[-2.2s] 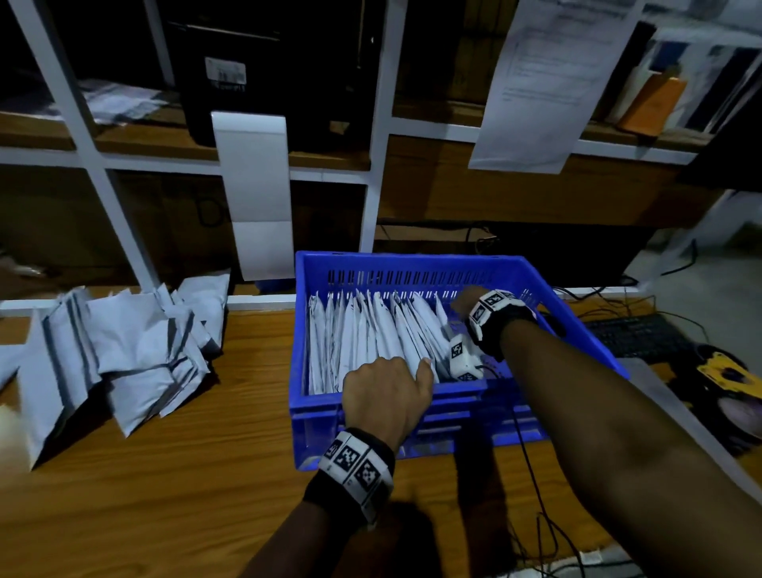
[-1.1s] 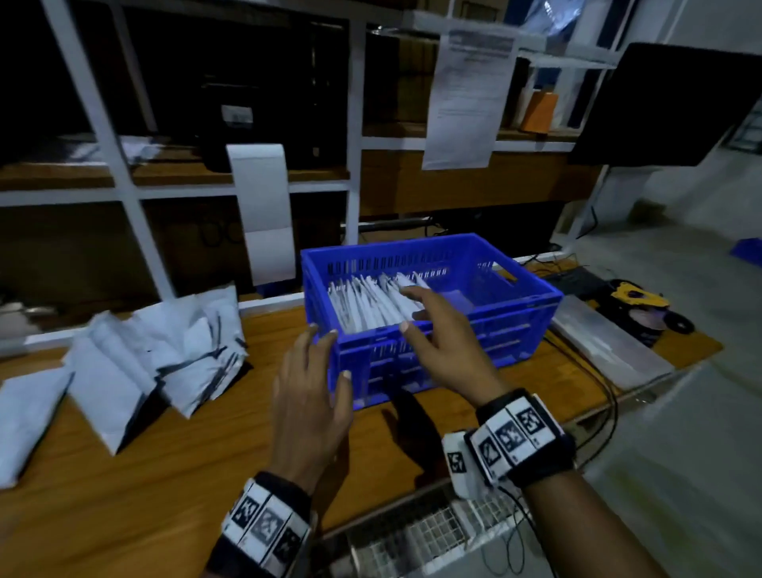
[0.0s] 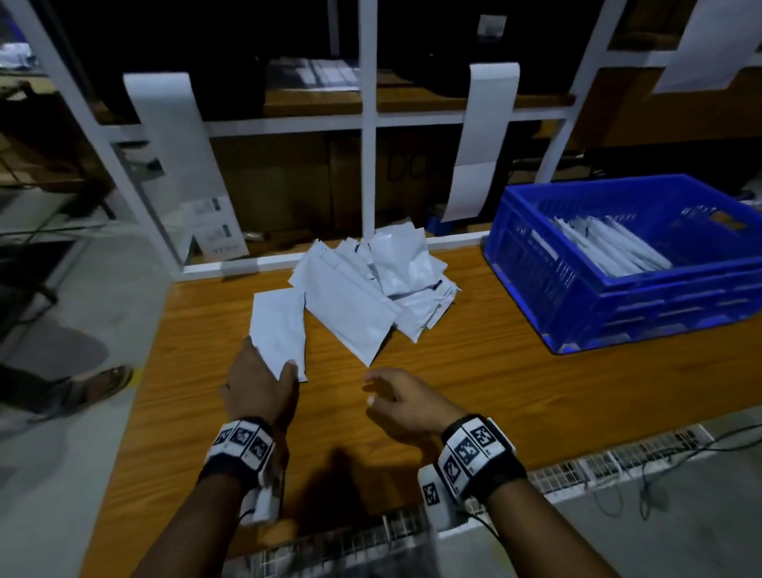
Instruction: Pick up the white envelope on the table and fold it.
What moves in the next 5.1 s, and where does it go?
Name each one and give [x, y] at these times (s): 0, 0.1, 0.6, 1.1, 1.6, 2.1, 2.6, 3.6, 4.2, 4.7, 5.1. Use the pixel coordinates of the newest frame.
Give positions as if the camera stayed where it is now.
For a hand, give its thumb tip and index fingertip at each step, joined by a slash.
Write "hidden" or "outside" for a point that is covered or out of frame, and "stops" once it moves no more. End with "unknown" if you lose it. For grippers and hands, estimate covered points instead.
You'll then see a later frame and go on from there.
white plastic envelope: [279, 330] [278, 330] [291, 350] [395, 389] [440, 433] [436, 432] [435, 435] [438, 441] [435, 443] [444, 436] [443, 438]
left hand: [296, 362]/[252, 347] [296, 362]/[249, 348] [316, 392]/[270, 362] [372, 413]/[368, 387] [417, 446]/[420, 415] [457, 448]/[447, 427] [439, 449]/[430, 416] [401, 452]/[394, 419] [401, 454]/[396, 418] [398, 450]/[392, 416] [402, 448]/[394, 416]
right hand: [367, 398]/[362, 378] [363, 400]/[360, 381] [396, 404]/[393, 385] [431, 386]/[432, 363] [496, 429]/[512, 397] [500, 441]/[493, 411] [468, 437]/[464, 409] [432, 449]/[427, 415] [474, 425]/[480, 393] [419, 424]/[421, 398] [440, 422]/[441, 394]

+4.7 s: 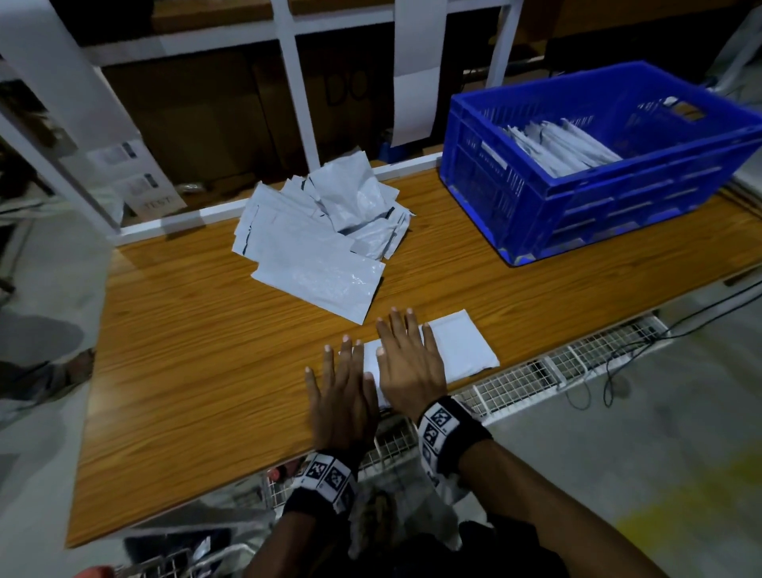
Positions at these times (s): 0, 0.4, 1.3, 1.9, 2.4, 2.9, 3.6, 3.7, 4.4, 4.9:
white plastic envelope: [417, 359] [416, 357] [427, 355] [425, 357] [433, 348] [427, 353] stops
left hand: [364, 374]/[356, 345] [367, 371]/[359, 344] [392, 358]/[374, 330] [423, 351]/[405, 328] [389, 348]/[382, 329] [417, 345]/[408, 331] [393, 347]/[384, 326] [404, 356]/[391, 329] [412, 386]/[391, 347] [416, 391]/[392, 347]
right hand: [381, 348]/[383, 324] [403, 343]/[403, 318] [458, 316]/[459, 292] [442, 335]/[434, 318] [471, 319]/[469, 294] [451, 333]/[437, 313] [458, 325]/[458, 300] [449, 326]/[450, 297] [464, 374]/[452, 322] [445, 368]/[460, 321]

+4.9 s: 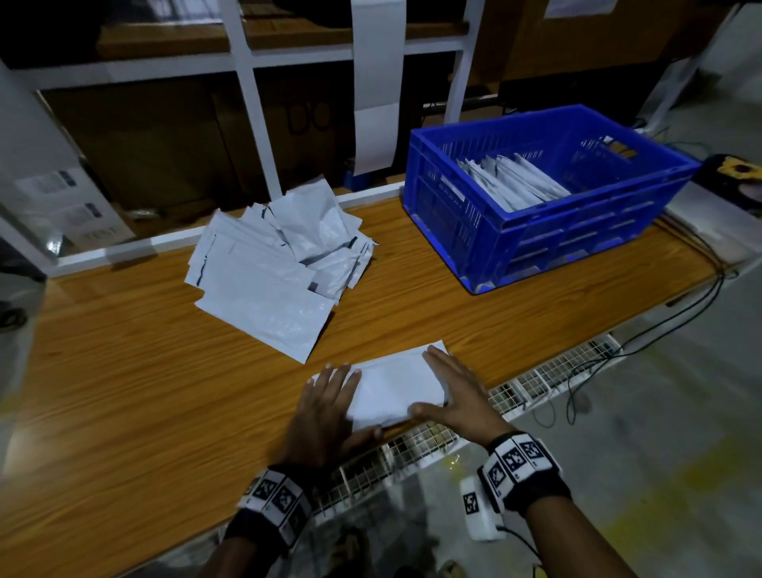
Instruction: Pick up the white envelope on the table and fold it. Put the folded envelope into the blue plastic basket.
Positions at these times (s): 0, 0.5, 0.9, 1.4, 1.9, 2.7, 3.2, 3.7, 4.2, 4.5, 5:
white plastic envelope: [391, 387] [390, 395] [401, 356] [401, 377] [405, 375] [399, 380] [429, 419] [535, 386] [655, 248] [698, 140] [648, 98]
left hand: [380, 427]/[355, 380] [367, 396]/[334, 364] [344, 369]/[335, 342] [347, 397]/[363, 381] [385, 383]/[383, 356] [379, 393]/[365, 361] [409, 409]/[394, 371] [496, 386]/[463, 348] [643, 212]/[626, 153] [645, 147]/[650, 81] [572, 180]/[553, 170]
right hand: [409, 403]/[424, 352] [420, 382]/[452, 347] [458, 363]/[454, 348] [453, 383]/[439, 369] [412, 365]/[415, 343] [421, 360]/[438, 337] [463, 415]/[480, 386] [581, 375]/[579, 358] [686, 257]/[685, 235] [729, 170]/[734, 147] [654, 104]/[662, 96]

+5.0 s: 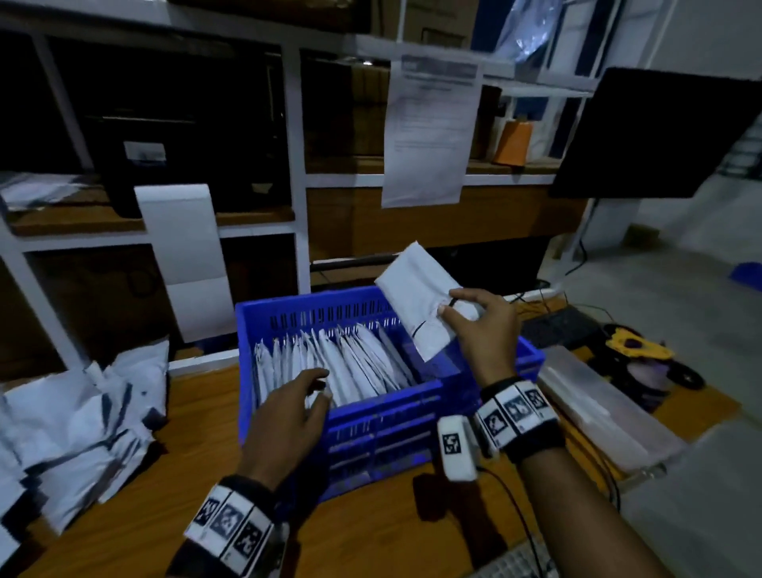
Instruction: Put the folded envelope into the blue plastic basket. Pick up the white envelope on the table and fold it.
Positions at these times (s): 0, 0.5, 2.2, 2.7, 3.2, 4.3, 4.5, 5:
white plastic envelope: [425, 299] [412, 307] [398, 355] [398, 355] [398, 355] hidden hidden hidden
left hand: [338, 390]/[333, 370] [377, 411]/[332, 397] [363, 414]/[319, 419] [362, 409]/[318, 419] [362, 419]/[331, 405] outside outside outside
right hand: [439, 303]/[449, 294] [432, 279]/[433, 277] [420, 391]/[427, 382] [415, 353]/[426, 358] [393, 385]/[381, 380] outside outside outside

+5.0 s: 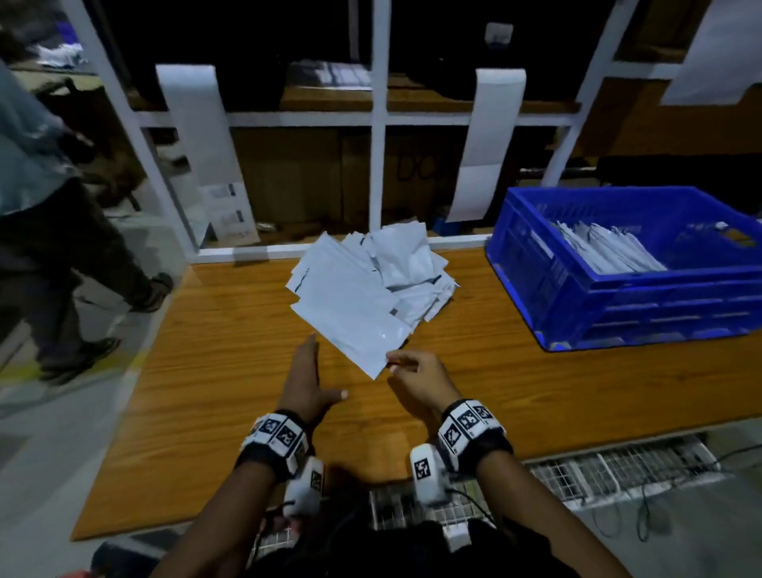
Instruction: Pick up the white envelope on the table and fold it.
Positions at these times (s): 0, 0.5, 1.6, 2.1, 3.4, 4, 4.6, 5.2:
white plastic envelope: [351, 327] [350, 337] [463, 398] [476, 406] [464, 398] [462, 396] [472, 395] [460, 398]
left hand: [349, 392]/[313, 335] [342, 394]/[317, 331] [474, 415]/[454, 378] [482, 416]/[451, 380] [464, 394]/[451, 368] [432, 393]/[425, 367] [421, 393]/[415, 366] [416, 392]/[417, 363]
right hand: [393, 368]/[386, 356] [392, 363]/[390, 357] [520, 401]/[515, 393] [483, 384]/[467, 369] [476, 393]/[466, 374] [492, 376]/[488, 350] [442, 392]/[438, 368] [489, 386]/[499, 361]

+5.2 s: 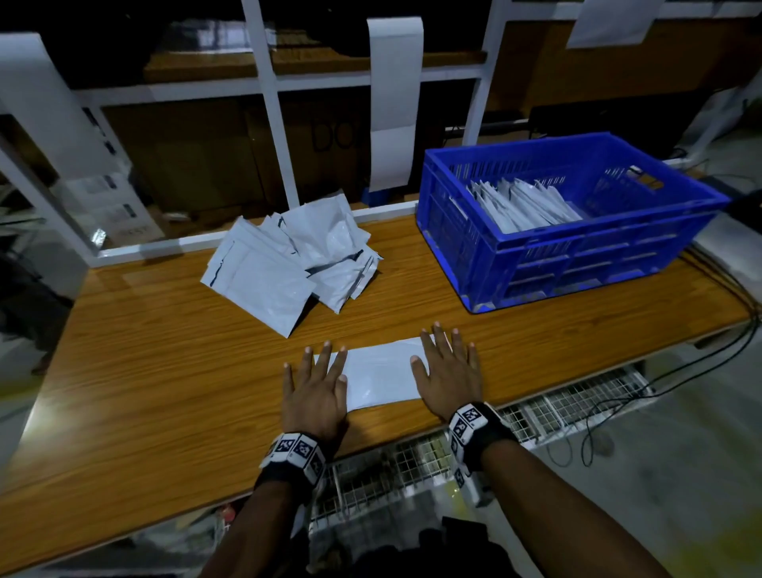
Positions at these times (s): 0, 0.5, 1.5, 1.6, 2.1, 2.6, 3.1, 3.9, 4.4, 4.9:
white plastic envelope: [383, 374] [381, 359] [376, 361] [378, 361] [387, 361] stops
left hand: [340, 374]/[341, 345] [330, 368]/[323, 346] [333, 368]/[327, 342] [335, 365]/[328, 341] [331, 363]/[331, 340] [389, 348]/[378, 319] [385, 352]/[378, 336] [337, 368]/[331, 340] [334, 367]/[327, 339] [337, 369]/[329, 350]
right hand: [415, 358]/[427, 331] [355, 366]/[360, 342] [416, 346]/[425, 320] [420, 341]/[430, 316] [393, 355]/[388, 332] [404, 345]/[402, 318] [408, 348]/[404, 328] [426, 338]/[437, 319] [393, 350]/[396, 329] [445, 342]/[457, 320]

